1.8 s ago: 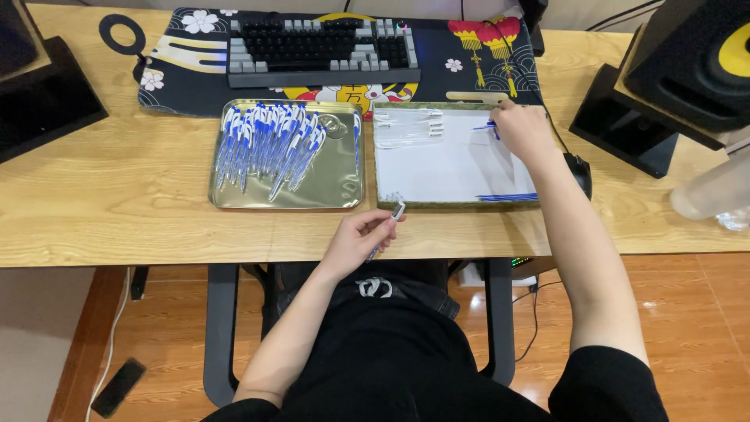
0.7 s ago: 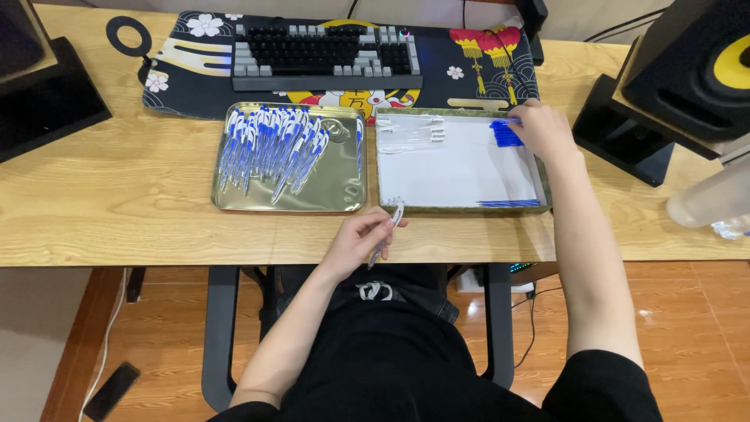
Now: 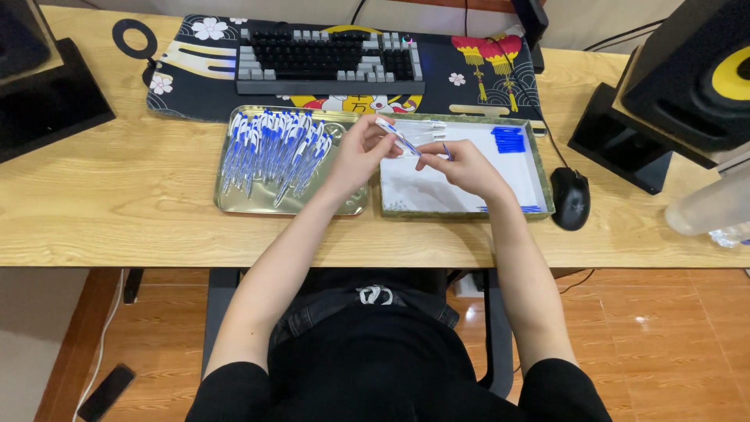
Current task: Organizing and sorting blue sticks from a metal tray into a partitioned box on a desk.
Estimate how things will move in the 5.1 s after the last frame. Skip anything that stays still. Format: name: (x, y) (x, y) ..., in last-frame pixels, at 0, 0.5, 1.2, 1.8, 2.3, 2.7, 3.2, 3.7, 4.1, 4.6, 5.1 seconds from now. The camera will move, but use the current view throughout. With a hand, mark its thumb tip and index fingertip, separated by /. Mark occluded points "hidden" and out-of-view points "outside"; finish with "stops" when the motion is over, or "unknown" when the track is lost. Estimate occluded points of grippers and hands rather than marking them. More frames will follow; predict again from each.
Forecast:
blue pen refill: (446, 150) (473, 139) (463, 135) (544, 68) (436, 121) (416, 127) (418, 125) (445, 103) (425, 147) (407, 187) (417, 176)
clear pen barrel with white clip: (401, 137) (417, 144) (427, 131) (493, 47) (413, 128) (398, 127) (397, 124) hidden hidden hidden hidden
blue pen refill: hidden hidden hidden (416, 140) (408, 128) (413, 141) (415, 136) (403, 128) (406, 122) (400, 112) (399, 111)
left hand: (394, 137)/(393, 120) (386, 131)/(397, 134) (408, 164)/(411, 154) (404, 163)/(409, 157) (399, 155)/(404, 147) (404, 160)/(409, 153) (403, 160)/(408, 151) (395, 151)/(402, 148) (395, 151)/(401, 143) (390, 144)/(395, 137) (390, 144)/(395, 136)
right hand: (425, 156)/(414, 150) (442, 150)/(437, 142) (427, 135)/(422, 129) (500, 39)/(497, 36) (425, 128)/(421, 121) (412, 134)/(406, 127) (413, 134)/(410, 122) (416, 95)/(400, 104) (428, 147)/(424, 129) (398, 209)/(398, 204) (412, 198)/(412, 192)

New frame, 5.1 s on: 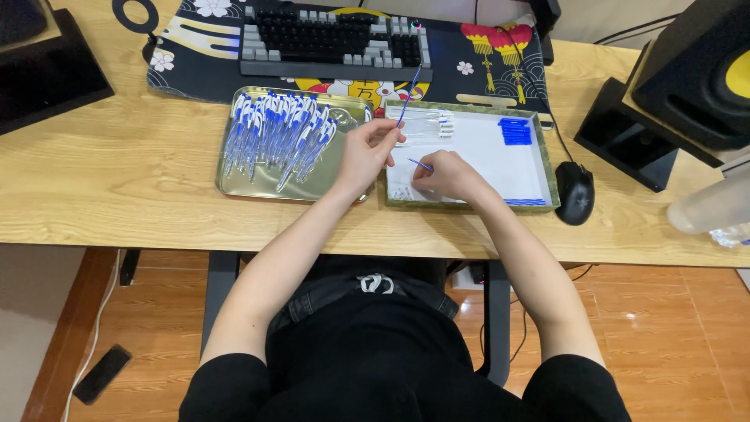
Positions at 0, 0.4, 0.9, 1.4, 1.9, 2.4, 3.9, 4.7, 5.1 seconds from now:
blue pen refill: (422, 165) (423, 166) (457, 142) (491, 173) (514, 182) (513, 180) (486, 159) (424, 143) (422, 142)
blue pen refill: (408, 97) (395, 96) (430, 131) (502, 173) (506, 198) (508, 197) hidden hidden hidden
blue pen plunger: hidden hidden hidden hidden hidden hidden hidden (393, 103) (372, 95)
left hand: (397, 131)/(402, 124) (390, 129)/(396, 120) (418, 153)/(422, 146) (396, 134)/(403, 130) (391, 130)/(397, 126) (352, 127)/(351, 124) (338, 137)/(338, 135) (388, 126)/(388, 113) (382, 115)/(379, 104)
right hand: (416, 188)/(416, 182) (413, 185)/(412, 187) (429, 134)/(424, 123) (500, 178)/(498, 175) (514, 201)/(515, 201) (513, 199)/(514, 199) (479, 147)/(475, 166) (406, 129)/(393, 119) (405, 127)/(392, 120)

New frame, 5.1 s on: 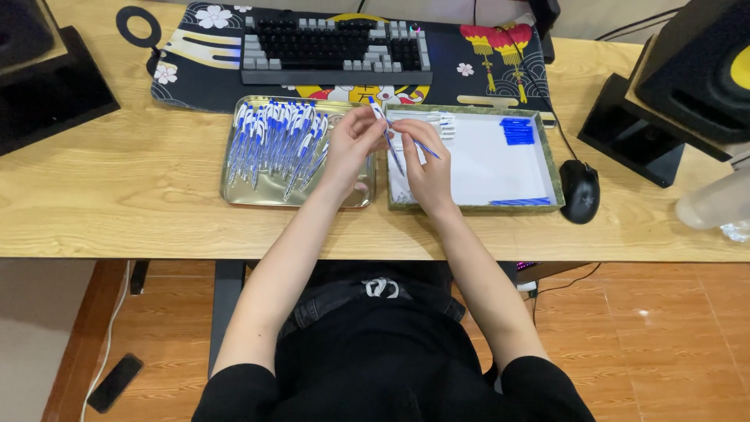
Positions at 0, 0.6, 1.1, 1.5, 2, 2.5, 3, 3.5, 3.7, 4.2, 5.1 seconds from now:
blue pen refill: (423, 147) (427, 158) (441, 134) (443, 132) (454, 137) (464, 145) (500, 132) (501, 125) (503, 127) (504, 127) (444, 144)
clear pen barrel with white clip: (388, 137) (390, 132) (400, 136) (399, 142) (390, 142) (392, 144) (395, 141) (400, 143) (403, 145) (403, 146) (378, 127)
blue pen plunger: (371, 101) (378, 107) (393, 118) (401, 118) (413, 128) (420, 132) (451, 113) (507, 124) (508, 124) (506, 123) (516, 122)
left hand: (383, 121)/(379, 109) (390, 124)/(379, 110) (405, 141)/(399, 123) (405, 142)/(399, 125) (400, 144)/(394, 137) (402, 145)/(396, 141) (402, 144)/(407, 133) (407, 146)/(411, 135) (408, 148)/(413, 139) (408, 149)/(412, 141) (381, 128)/(377, 98)
right hand: (405, 131)/(392, 125) (409, 140)/(396, 130) (423, 132)/(413, 127) (430, 129)/(419, 124) (423, 137)/(418, 123) (425, 133)/(425, 126) (465, 110)/(464, 103) (520, 121)/(518, 120) (528, 127)/(524, 125) (516, 128)/(514, 125) (412, 141)/(403, 137)

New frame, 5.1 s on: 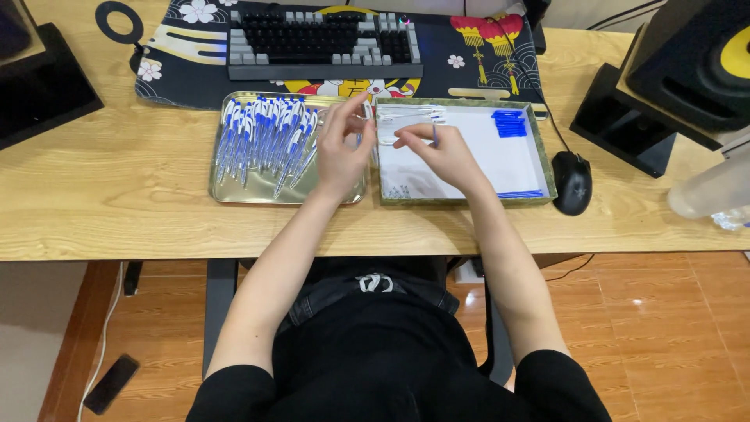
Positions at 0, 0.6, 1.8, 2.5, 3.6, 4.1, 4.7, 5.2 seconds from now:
blue pen refill: (435, 136) (460, 124) (518, 27) (448, 113) (446, 91) (450, 102) (406, 169) (429, 125)
clear pen barrel with white clip: (367, 120) (396, 116) (450, 31) (412, 135) (415, 142) (415, 142) (415, 142) hidden
blue pen refill: hidden hidden (403, 120) (371, 93) (397, 110) (390, 111) (392, 106) (384, 104)
left hand: (371, 121)/(365, 90) (363, 111)/(359, 100) (400, 146)/(401, 137) (375, 122)/(375, 110) (386, 137)/(390, 127) stops
right hand: (402, 134)/(394, 130) (418, 127)/(412, 120) (450, 33)/(450, 36) (434, 137)/(435, 129) (417, 90)/(403, 81) (425, 126)/(420, 121) (407, 195)/(405, 190) (414, 141)/(409, 143)

